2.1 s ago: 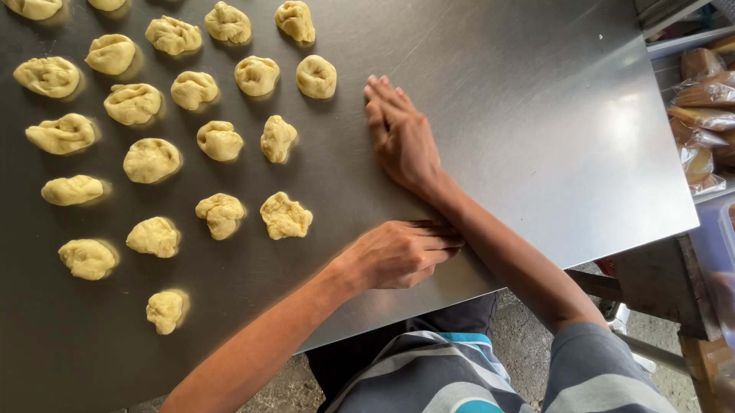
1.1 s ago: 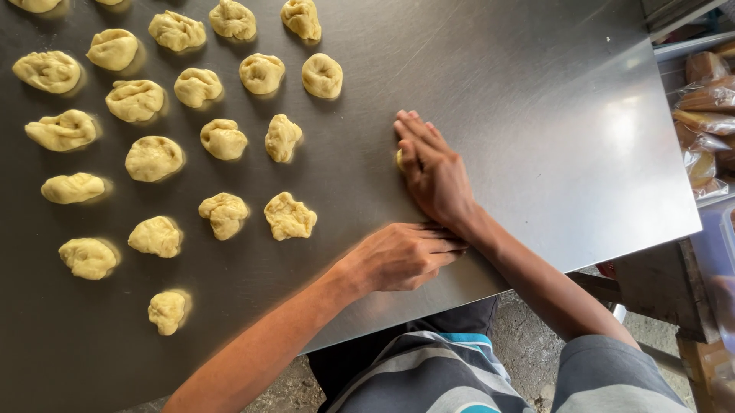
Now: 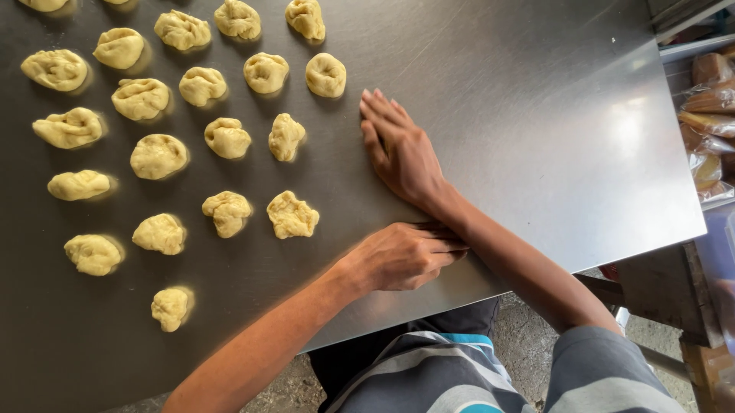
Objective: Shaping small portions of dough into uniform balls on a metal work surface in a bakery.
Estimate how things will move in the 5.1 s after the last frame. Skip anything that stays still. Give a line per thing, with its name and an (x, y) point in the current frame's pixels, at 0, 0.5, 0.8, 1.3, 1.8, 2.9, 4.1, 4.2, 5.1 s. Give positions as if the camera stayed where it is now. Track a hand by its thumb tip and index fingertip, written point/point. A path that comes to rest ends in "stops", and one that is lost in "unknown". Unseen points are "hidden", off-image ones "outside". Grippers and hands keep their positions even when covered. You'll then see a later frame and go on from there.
right hand: (362, 124)/(356, 100) (404, 90)/(396, 76) (381, 140)/(378, 112) (369, 118)/(366, 94) (366, 100)/(364, 79) (404, 92)/(401, 74) (415, 110)/(413, 91) (401, 88)/(400, 70) (364, 126)/(359, 104)

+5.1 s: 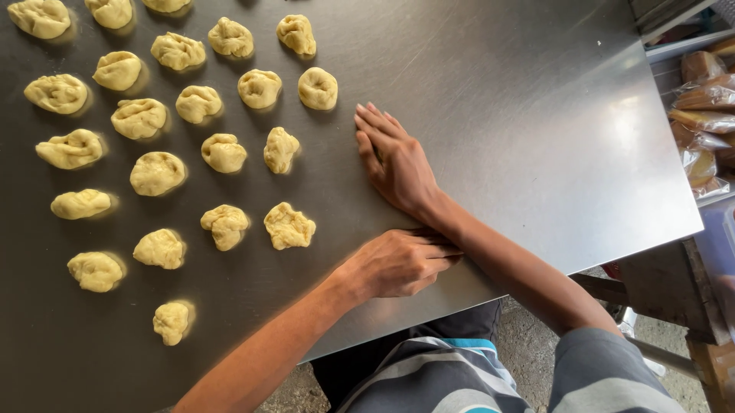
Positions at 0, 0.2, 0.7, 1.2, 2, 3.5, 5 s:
left hand: (445, 265)/(452, 267) (443, 263)/(456, 263) (446, 265)/(452, 265) (446, 265)/(458, 263) (445, 264)/(449, 267) (444, 265)/(459, 262) (437, 265)/(461, 255)
right hand: (358, 136)/(352, 114) (393, 137)/(388, 118) (363, 145)/(355, 125) (350, 117)/(343, 96) (360, 144)/(355, 122) (407, 117)/(403, 98) (377, 97)/(375, 77)

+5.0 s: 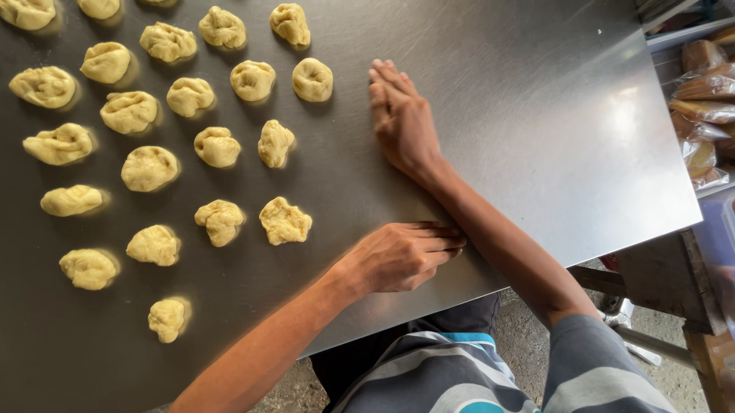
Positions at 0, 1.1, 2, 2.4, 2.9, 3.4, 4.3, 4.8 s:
left hand: (435, 260)/(459, 249) (443, 258)/(455, 258) (446, 259)/(453, 258) (441, 258)/(456, 256) (443, 256)/(450, 258) (444, 258)/(445, 262) (440, 260)/(455, 257) (436, 259)/(457, 247)
right hand: (373, 89)/(371, 68) (397, 124)/(393, 103) (356, 99)/(353, 77) (394, 120)/(388, 99) (369, 148)/(361, 122) (345, 111)/(338, 89) (378, 120)/(385, 94) (357, 139)/(352, 113)

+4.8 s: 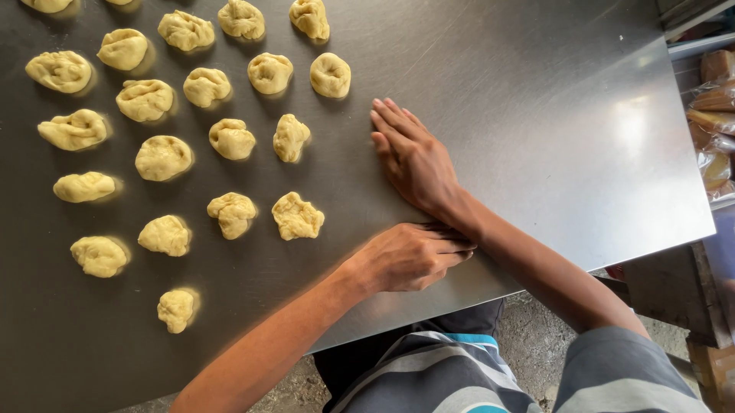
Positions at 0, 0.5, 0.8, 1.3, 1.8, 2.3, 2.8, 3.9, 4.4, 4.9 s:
small yellow dough ball: (410, 142) (406, 144) (404, 146) (407, 134) (410, 123) hidden hidden (415, 151) (409, 142) (403, 134)
right hand: (375, 137)/(371, 111) (358, 105)/(355, 77) (404, 130)/(401, 107) (359, 110)/(353, 83) (422, 78)/(411, 65) (381, 145)/(373, 122) (372, 79)/(368, 61) (417, 142)/(412, 118) (373, 119)/(367, 93) (407, 88)/(396, 69)

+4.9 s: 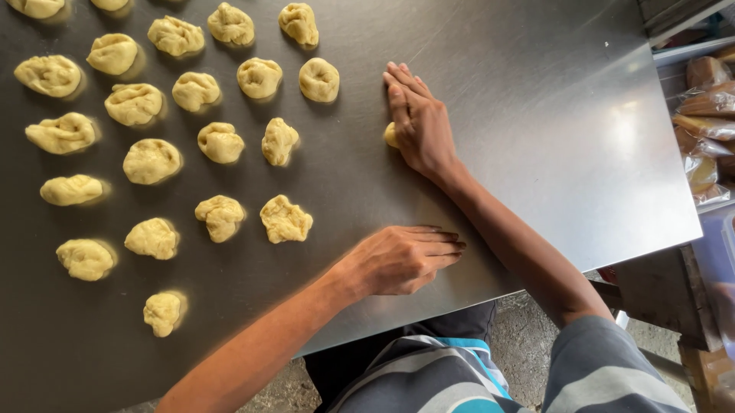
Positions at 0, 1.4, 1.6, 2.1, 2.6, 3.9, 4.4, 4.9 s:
left hand: (436, 266)/(459, 256) (436, 268)/(458, 257) (446, 265)/(443, 269) (445, 266)/(455, 264) (443, 264)/(457, 263) (436, 264)/(460, 254) (440, 264)/(457, 259) (439, 262)/(454, 259)
right hand: (394, 90)/(384, 72) (387, 98)/(381, 77) (347, 124)/(346, 97) (369, 86)/(369, 67) (395, 104)/(396, 83) (386, 86)/(380, 67) (403, 107)/(401, 85) (395, 127)/(391, 105)

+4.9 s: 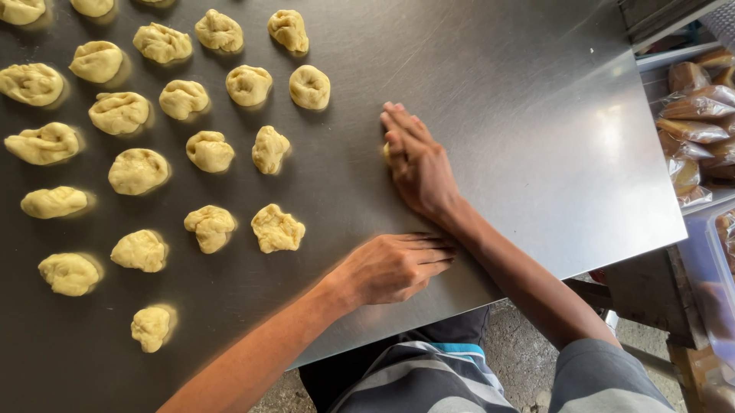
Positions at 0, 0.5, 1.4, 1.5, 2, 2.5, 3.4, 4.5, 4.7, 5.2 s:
small yellow dough ball: (387, 151) (381, 143) (371, 129) (372, 129) (375, 128) (388, 133) hidden hidden (387, 131) (389, 149)
right hand: (387, 135)/(382, 113) (366, 141)/(360, 113) (370, 88)/(368, 69) (343, 104)/(341, 80) (373, 88)/(369, 68) (395, 90)/(387, 70) (376, 143)/(373, 116) (370, 137)/(365, 112) (396, 99)/(391, 77) (397, 126)/(394, 101)

